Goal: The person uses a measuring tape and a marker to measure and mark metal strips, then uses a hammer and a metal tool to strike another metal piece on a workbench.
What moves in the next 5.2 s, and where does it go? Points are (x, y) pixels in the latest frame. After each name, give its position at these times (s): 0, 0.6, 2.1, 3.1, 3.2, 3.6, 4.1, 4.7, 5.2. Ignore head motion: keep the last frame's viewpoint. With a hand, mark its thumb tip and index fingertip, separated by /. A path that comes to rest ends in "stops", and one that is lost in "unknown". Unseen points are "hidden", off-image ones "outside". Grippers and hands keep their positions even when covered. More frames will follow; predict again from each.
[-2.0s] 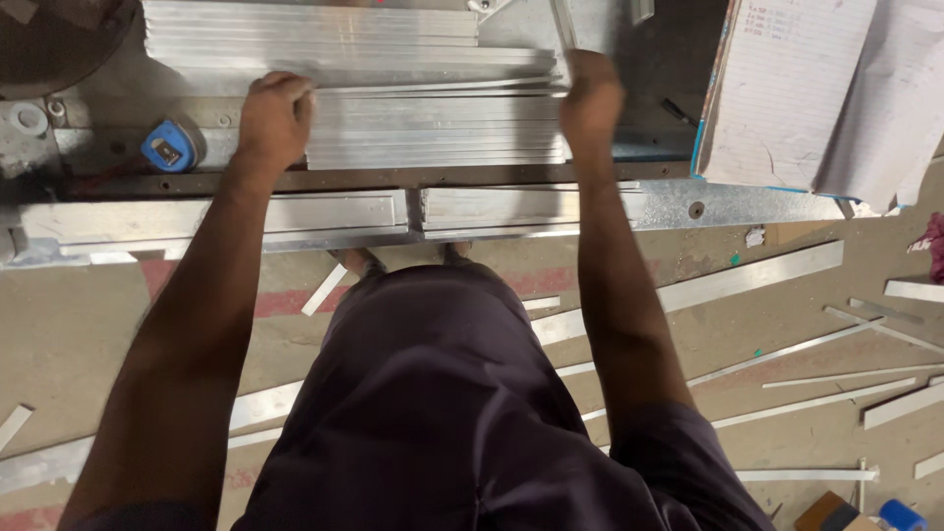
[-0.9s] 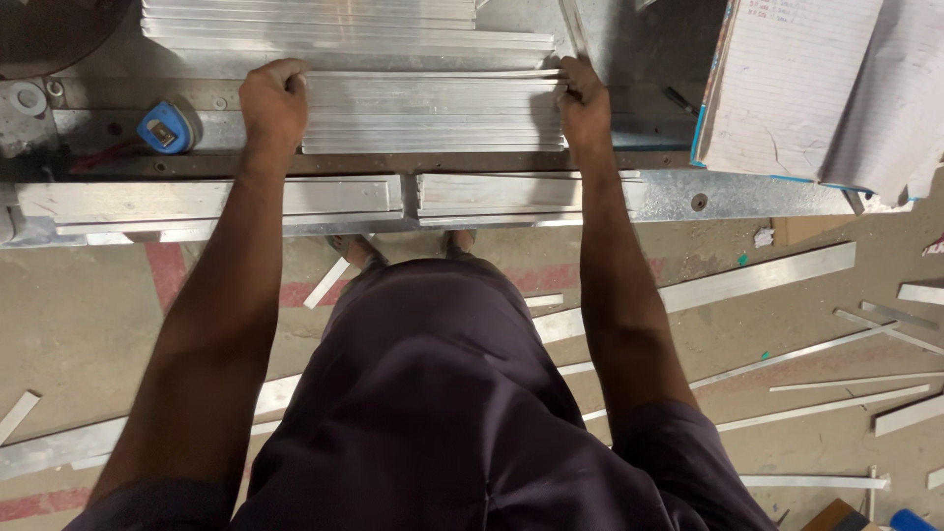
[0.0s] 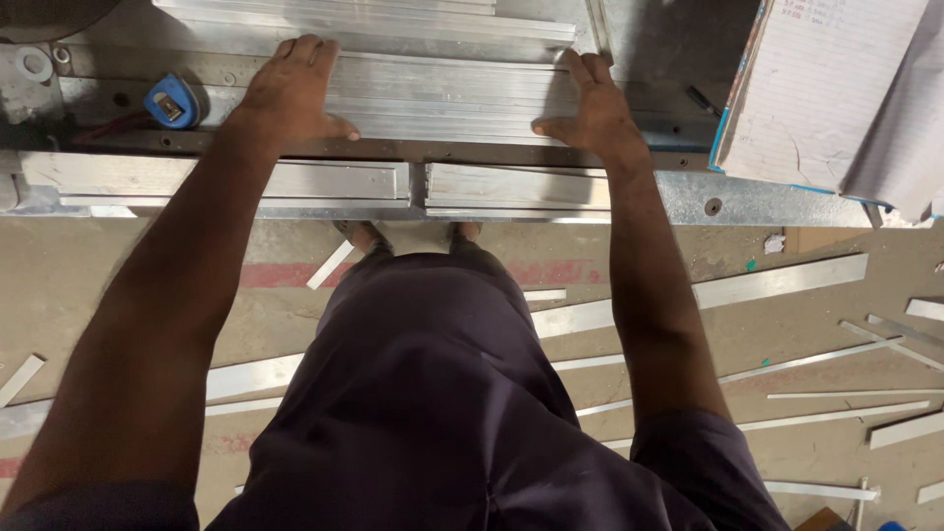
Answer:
bundle of aluminium strips: (524, 187) (524, 187) (524, 187) (524, 187) (524, 187) (532, 186) (522, 193) (554, 214) (271, 185)
left hand: (350, 140)/(326, 43) (353, 138)/(323, 41) (468, 208)/(466, 182) (477, 186)/(461, 177) (484, 188)/(461, 173) (490, 209)/(482, 149) (466, 191)/(473, 163) (475, 216)/(491, 185) (173, 224)/(142, 171)
right hand: (538, 135)/(570, 56) (585, 138)/(629, 77) (587, 224)/(588, 211) (602, 234)/(604, 219) (606, 217)/(609, 199) (597, 193)/(593, 161) (591, 223)/(596, 170) (601, 250)/(608, 199) (348, 216)/(334, 160)

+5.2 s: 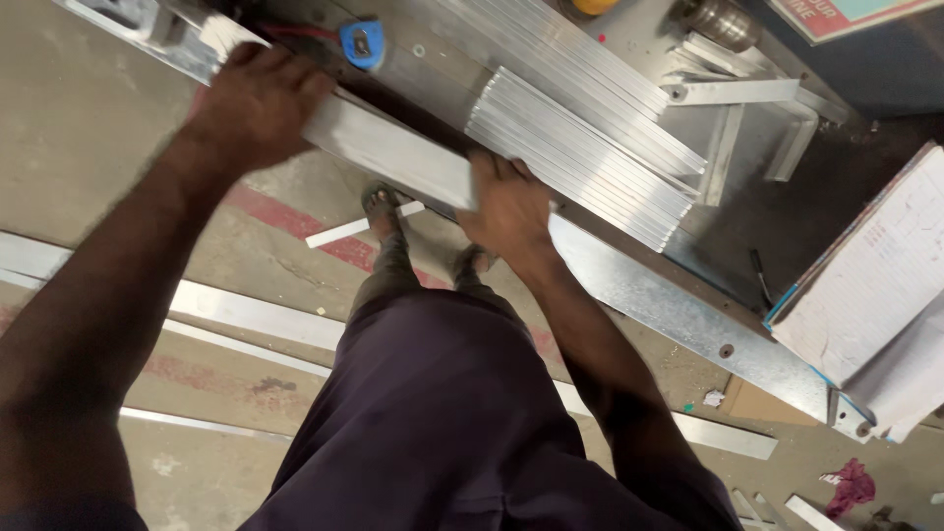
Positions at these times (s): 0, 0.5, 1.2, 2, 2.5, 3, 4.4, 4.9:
blue tape measure: (363, 43) (363, 43) (363, 43) (363, 43) (363, 43) (363, 43) (384, 34) (448, 27)
bundle of aluminium strips: (391, 150) (361, 124) (355, 131) (375, 124) (368, 116) (375, 94) (403, 109) (411, 114)
left hand: (316, 144)/(326, 89) (291, 118)/(299, 37) (298, 109)/(288, 51) (303, 107)/(301, 47) (297, 118)/(284, 18) (308, 111)/(302, 18) (348, 134)/(342, 35) (348, 135)/(335, 29)
right hand: (465, 217)/(483, 165) (422, 186)/(446, 117) (449, 188)/(450, 134) (440, 185)/(458, 124) (449, 160)/(483, 96) (409, 171)/(430, 100) (407, 50)/(383, 19) (439, 90)/(451, 35)

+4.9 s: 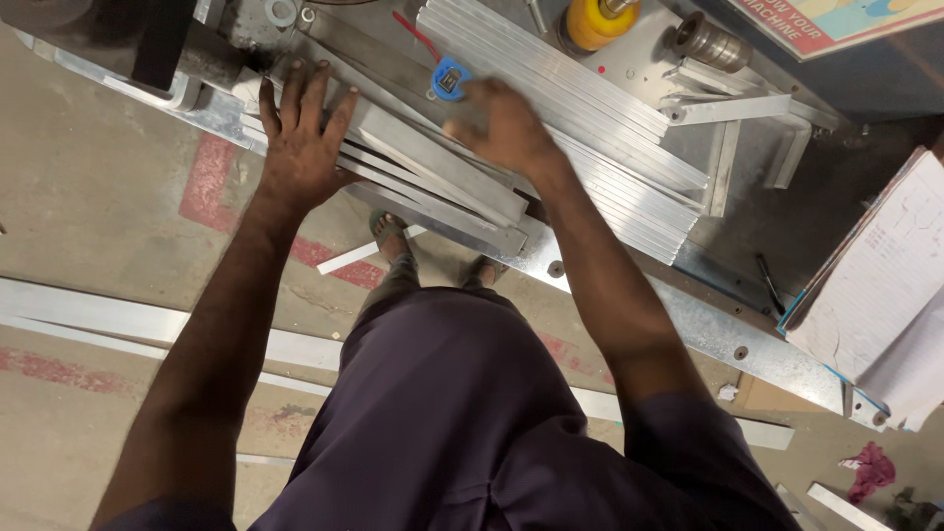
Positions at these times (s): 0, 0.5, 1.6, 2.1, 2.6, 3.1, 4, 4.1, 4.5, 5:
bundle of aluminium strips: (420, 150) (374, 123) (389, 93) (360, 65) (344, 75) (329, 69) (329, 69) (329, 69) (329, 69) hidden
flat aluminium strip: (617, 168) (617, 168) (617, 168) (617, 168) (617, 168) (594, 159) (589, 148) (596, 148) (616, 137) (787, 303)
left hand: (368, 182)/(354, 89) (354, 173)/(304, 83) (359, 101)/(312, 50) (352, 88)/(325, 45) (317, 116)/(260, 88) (336, 169)/(311, 176) (385, 183)/(338, 174) (397, 190)/(348, 172) (376, 229)/(379, 192) unknown
right hand: (452, 135)/(461, 83) (423, 219)/(436, 124) (425, 147)/(437, 71) (388, 131)/(417, 62) (462, 146)/(488, 104) (704, 207)/(704, 188) (695, 196)/(691, 195) (697, 190)/(693, 190) (722, 190)/(716, 191) (888, 380)/(880, 367)

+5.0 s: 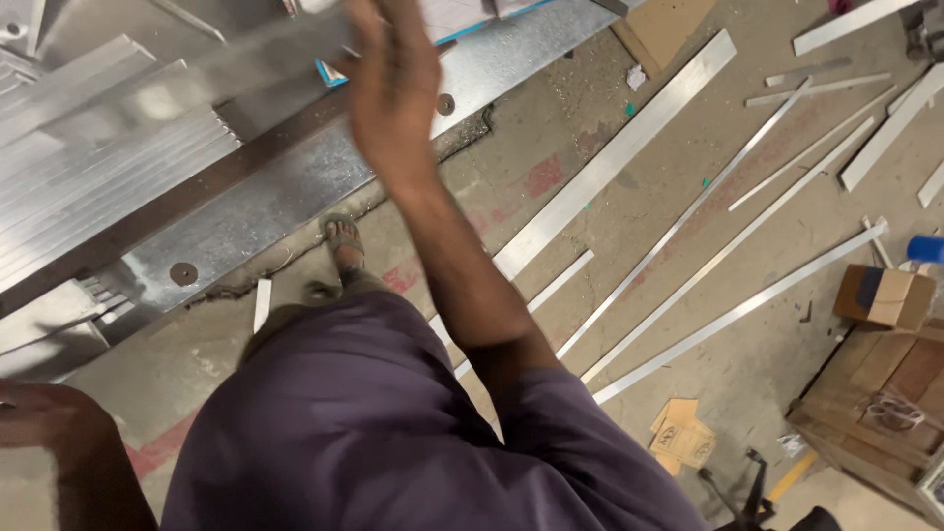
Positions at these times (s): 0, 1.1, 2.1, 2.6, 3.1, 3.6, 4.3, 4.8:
ruled notebook: (443, 21) outside outside outside outside outside outside outside
flat aluminium strip: (199, 84) (381, 134) stops
right hand: (362, 17)/(350, 11) outside outside outside outside outside outside outside

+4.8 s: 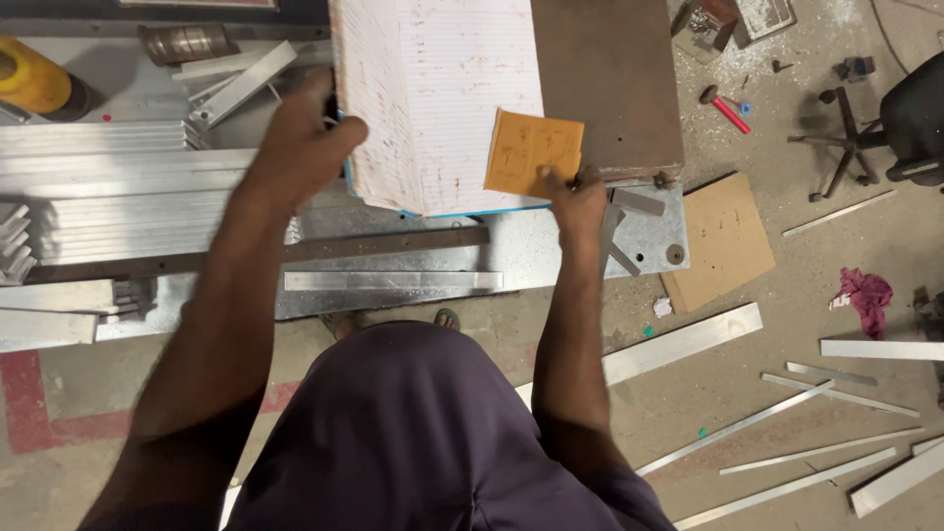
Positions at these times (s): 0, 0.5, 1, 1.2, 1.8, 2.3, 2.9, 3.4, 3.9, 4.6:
ruled notebook: (440, 106) outside hidden hidden hidden hidden hidden hidden hidden hidden
orange paper piece: (534, 153) (529, 51) hidden hidden hidden hidden hidden hidden hidden hidden
steel try square: (619, 214) (619, 214) (619, 221) (619, 222) (619, 224) (614, 247) stops
ball-peen hammer: (637, 178) (637, 178) (637, 178) (637, 178) (637, 178) (589, 197) (516, 347) (250, 394) (273, 380) (401, 471)
flat aluminium strip: (394, 280) (394, 280) (394, 280) (394, 280) (416, 275) (411, 273) (404, 276) (384, 274) (404, 269) (411, 275)
left hand: (361, 129)/(366, 101) (314, 122)/(293, 15) (60, 42)/outside (157, 117)/(143, 92) (380, 291)/(392, 272) (338, 292)/(338, 272) (326, 289)/(333, 281) (316, 290)/(331, 280) (311, 292)/(328, 281) (320, 313)/(318, 297)
right hand: (543, 167)/(558, 167) (533, 108)/(551, 68) outside outside (587, 267)/(584, 268) (607, 160)/(593, 155) (580, 315)/(610, 302) (425, 362)/(443, 353) (377, 370)/(401, 343) (460, 407)/(470, 406)

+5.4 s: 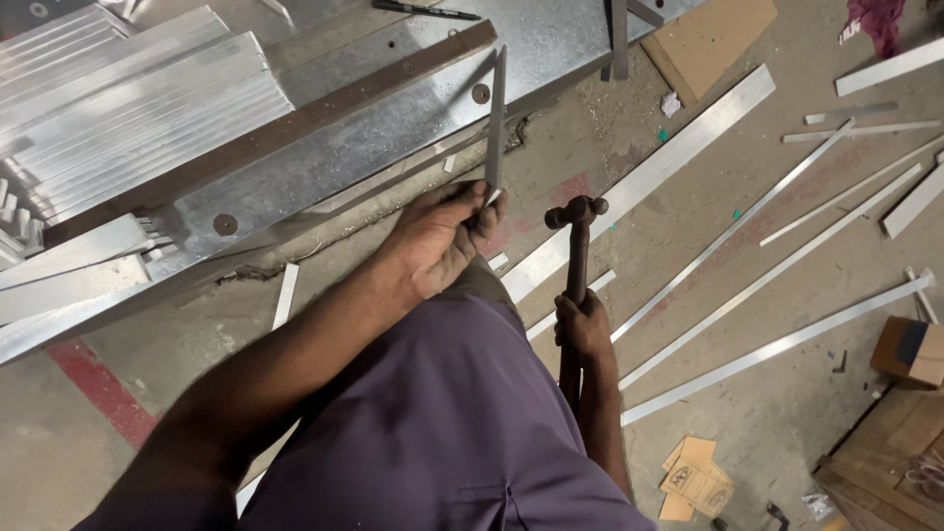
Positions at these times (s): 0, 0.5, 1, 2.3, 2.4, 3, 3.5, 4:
ball-peen hammer: (575, 280) (548, 243) (424, 186) (548, 12) outside (532, 33) stops
flat aluminium strip: (496, 125) (446, 113) (440, 100) (346, 143) (344, 145) (314, 171) (314, 166) (324, 152)
flat aluminium strip: hidden hidden hidden (113, 96) (113, 96) (113, 96) (95, 112) (152, 85)
left hand: (478, 191)/(489, 190) (386, 180)/(385, 164) (353, 179)/(313, 131) (269, 184)/(248, 164) (239, 159)/(223, 155) (187, 111)/(153, 93) (156, 100)/(150, 99) (106, 70)/(110, 65)
right hand: (558, 296)/(562, 298) (535, 275)/(547, 272) (445, 237)/(452, 208) (556, 85)/(574, 45) (552, 70)/(567, 30) (370, 92)/(368, 63) (356, 92)/(355, 73) (415, 101)/(420, 79)

